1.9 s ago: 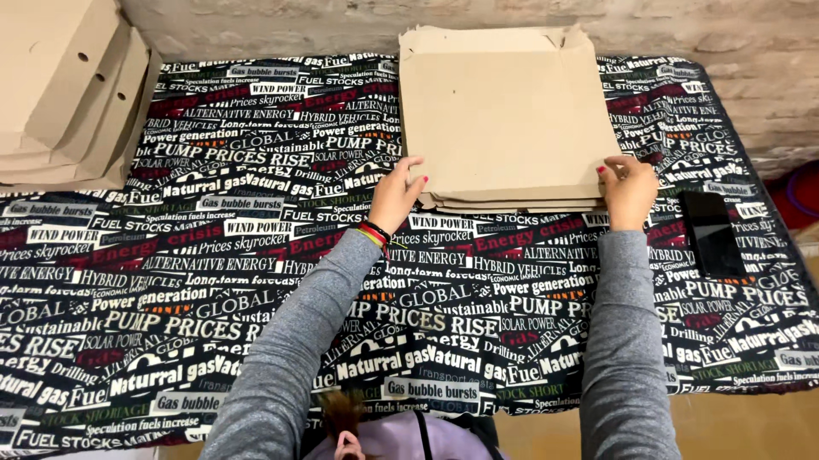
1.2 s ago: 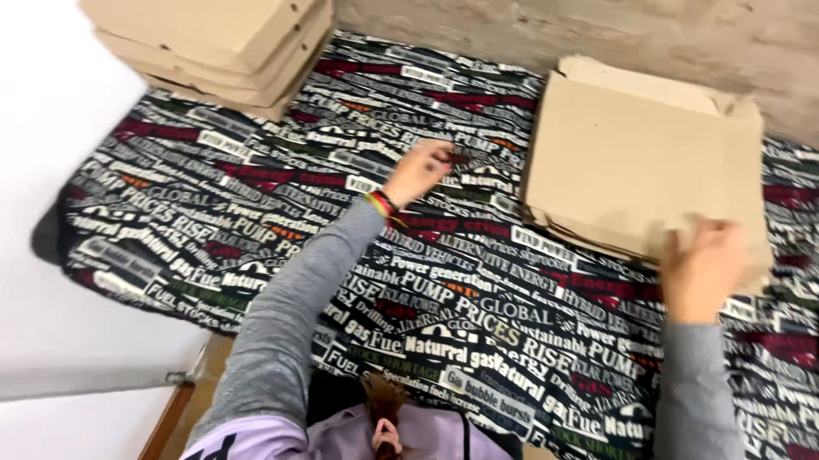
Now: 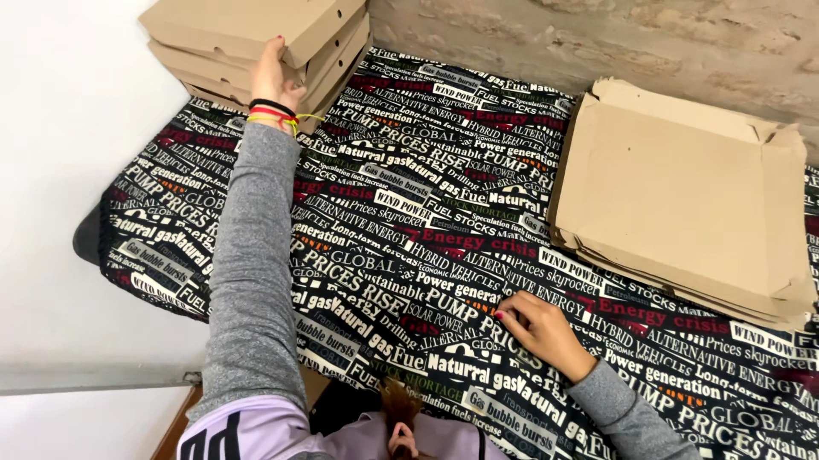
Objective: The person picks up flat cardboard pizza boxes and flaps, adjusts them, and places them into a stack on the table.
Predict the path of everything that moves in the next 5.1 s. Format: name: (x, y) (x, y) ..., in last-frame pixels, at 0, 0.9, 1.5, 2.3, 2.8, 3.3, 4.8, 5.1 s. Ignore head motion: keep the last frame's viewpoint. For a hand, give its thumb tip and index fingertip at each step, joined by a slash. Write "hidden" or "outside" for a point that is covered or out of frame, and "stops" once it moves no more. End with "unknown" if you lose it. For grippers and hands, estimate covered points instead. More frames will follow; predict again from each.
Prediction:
cardboard pizza box lid: (250, 19) (252, 19) (375, 104) (467, 285) (476, 289) (476, 296) (460, 326) (457, 325)
cardboard pizza box base: hidden hidden hidden hidden hidden (359, 291) (480, 114) (497, 132)
left hand: (285, 38)/(281, 42) (270, 31)/(258, 51) (297, 173)/(293, 142) (378, 315)/(373, 264) (381, 317)/(392, 278) (380, 227)/(384, 185) (399, 115)/(386, 120) (398, 107)/(384, 103)
right hand: (502, 315)/(500, 313) (501, 313)/(498, 310) (546, 290)/(534, 264) (578, 304)/(567, 318) (581, 304)/(568, 308) (587, 317)/(571, 300) (574, 334)/(572, 290) (562, 336)/(569, 295)

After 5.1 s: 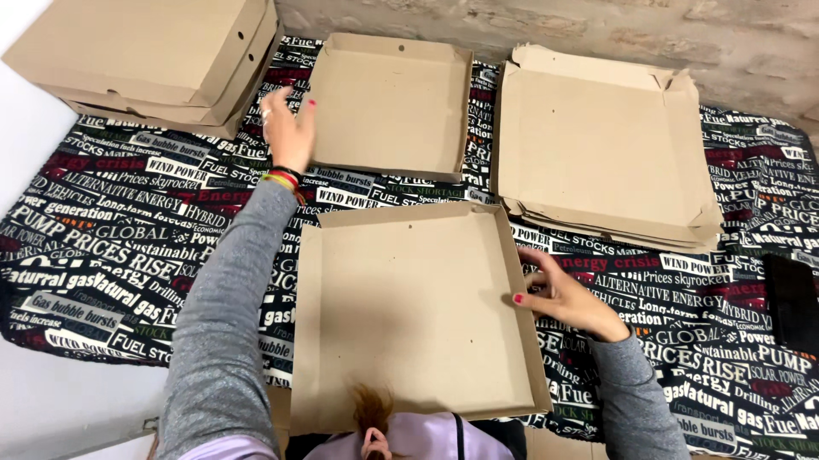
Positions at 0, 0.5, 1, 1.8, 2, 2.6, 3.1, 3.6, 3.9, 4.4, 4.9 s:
cardboard pizza box lid: (416, 313) (416, 318) (419, 312) (424, 180) (414, 192) (420, 225) (496, 187) (608, 139) (596, 142) stops
left hand: (314, 99)/(299, 96) (473, 216)/(480, 201) (461, 199)/(458, 171) (333, 143)/(327, 135) (312, 188)/(309, 178) (315, 245)/(316, 228) (323, 260)/(331, 246) (342, 272)/(347, 268) (339, 273)/(342, 266) (336, 271)/(339, 264) (396, 192)/(394, 161)
right hand: (516, 303)/(516, 262) (514, 283)/(517, 236) (525, 278)/(530, 224) (544, 277)/(548, 224) (545, 262)/(550, 226) (537, 252)/(545, 235) (634, 236)/(622, 238) (705, 199)/(706, 197) (700, 196)/(699, 212) (625, 204)/(666, 192) (475, 296)/(469, 278)

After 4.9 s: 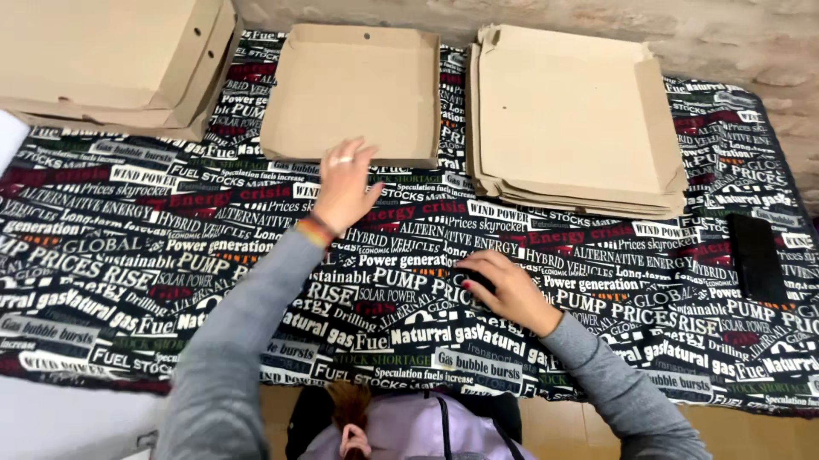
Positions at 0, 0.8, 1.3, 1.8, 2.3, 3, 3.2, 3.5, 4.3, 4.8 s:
cardboard pizza box base: (354, 96) (356, 266) (374, 299) (424, 334) (419, 331) (384, 277) (358, 264) (371, 312) (366, 316) (343, 266)
left hand: (381, 184)/(377, 153) (469, 266)/(478, 250) (466, 213)/(477, 209) (462, 206)/(475, 195) (473, 213)/(474, 211) (354, 151)/(355, 143) (291, 160)/(291, 156) (286, 223)/(273, 203) (432, 203)/(435, 187) (307, 141)/(301, 124)
right hand: (468, 281)/(461, 263) (479, 222)/(474, 205) (495, 220)/(492, 211) (496, 206)/(494, 199) (490, 201)/(488, 200) (485, 240)/(480, 210) (490, 230)/(484, 211) (480, 215)/(483, 198) (468, 198)/(463, 202) (468, 238)/(465, 200)

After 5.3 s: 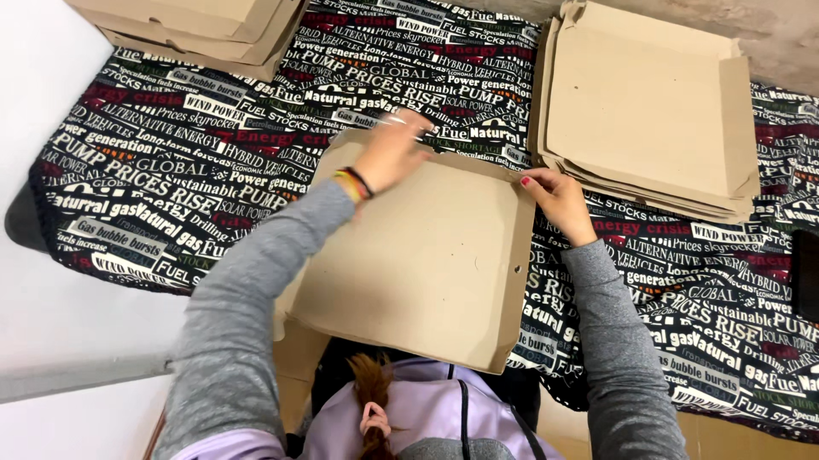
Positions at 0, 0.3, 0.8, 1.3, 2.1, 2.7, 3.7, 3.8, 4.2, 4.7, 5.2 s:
cardboard pizza box base: (409, 253) (413, 255) (412, 251) (420, 223) (405, 256) (415, 258) (432, 205) (462, 174) (615, 97) (638, 93) (636, 95)
left hand: (421, 153)/(422, 120) (498, 182)/(506, 165) (493, 172)/(495, 157) (387, 119)/(383, 112) (499, 178)/(510, 164) (504, 182)/(507, 181) (374, 128)/(354, 76) (365, 136)/(331, 80) (487, 162)/(477, 107) (536, 140)/(538, 114) (545, 158)/(536, 116)
right hand: (524, 180)/(517, 172) (527, 179)/(523, 172) (524, 178)/(525, 171) (525, 191)/(529, 168) (529, 173)/(525, 169) (530, 185)/(525, 174) (546, 249)/(543, 228) (577, 237)/(577, 216) (693, 193)/(697, 185) (736, 176)/(737, 171) (727, 191)/(733, 174)

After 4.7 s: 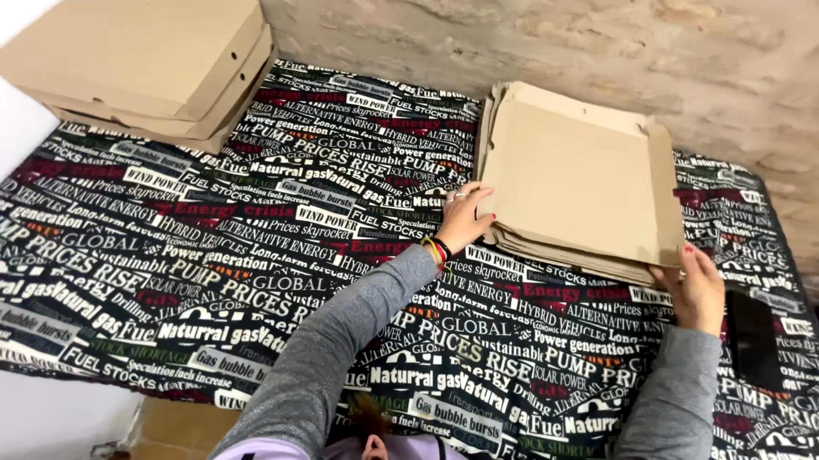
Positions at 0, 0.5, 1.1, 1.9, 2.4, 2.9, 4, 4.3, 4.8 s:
cardboard pizza box lid: (134, 49) (134, 49) (134, 49) (134, 49) (133, 47) (118, 38) (351, 225) (352, 224) (392, 201)
left hand: (492, 215)/(493, 191) (501, 232)/(491, 192) (486, 231)/(483, 196) (204, 117)/(169, 73) (204, 128)/(181, 57) (150, 67)/(147, 39) (283, 302)/(272, 241) (288, 293)/(267, 229) (313, 281)/(253, 227)
right hand: (676, 251)/(678, 245) (671, 263)/(674, 248) (649, 255)/(673, 239) (448, 328)/(435, 312) (446, 325)/(433, 308) (445, 320)/(432, 303) (473, 281)/(466, 271) (461, 257)/(454, 261) (497, 244)/(496, 238)

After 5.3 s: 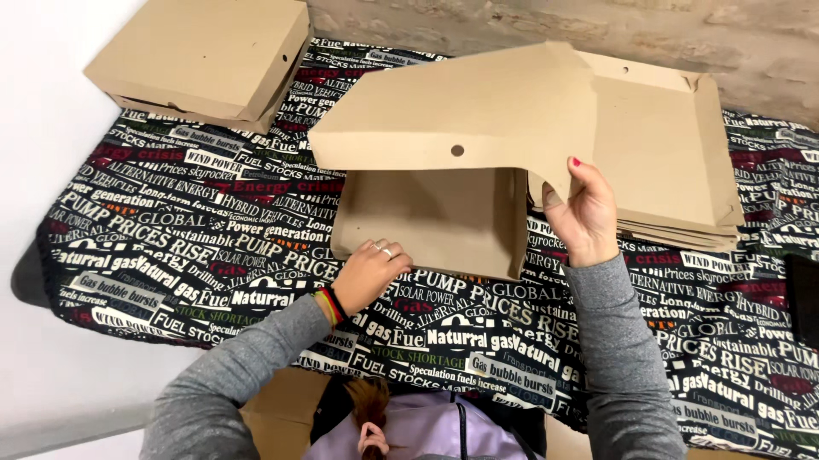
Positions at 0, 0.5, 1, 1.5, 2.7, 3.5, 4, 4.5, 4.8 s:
cardboard pizza box lid: (454, 115) (514, 106) (540, 92) (516, 221) (463, 297) (454, 302) (511, 212) (507, 214) (504, 215)
cardboard pizza box base: (431, 220) (355, 110) (409, 108) stops
left hand: (411, 268)/(407, 262) (382, 163)/(385, 157) (381, 141)/(413, 139) (392, 152)/(402, 143) (410, 188)/(405, 169) (401, 168)/(408, 175) (383, 167)/(406, 168) (392, 174)/(394, 174) (375, 164)/(385, 159)
right hand: (565, 167)/(567, 158) (598, 208)/(607, 174) (591, 212)/(607, 189) (591, 227)/(589, 210) (565, 225)/(559, 201) (554, 240)/(554, 208) (630, 216)/(638, 197) (622, 217)/(630, 198) (620, 218)/(629, 198)

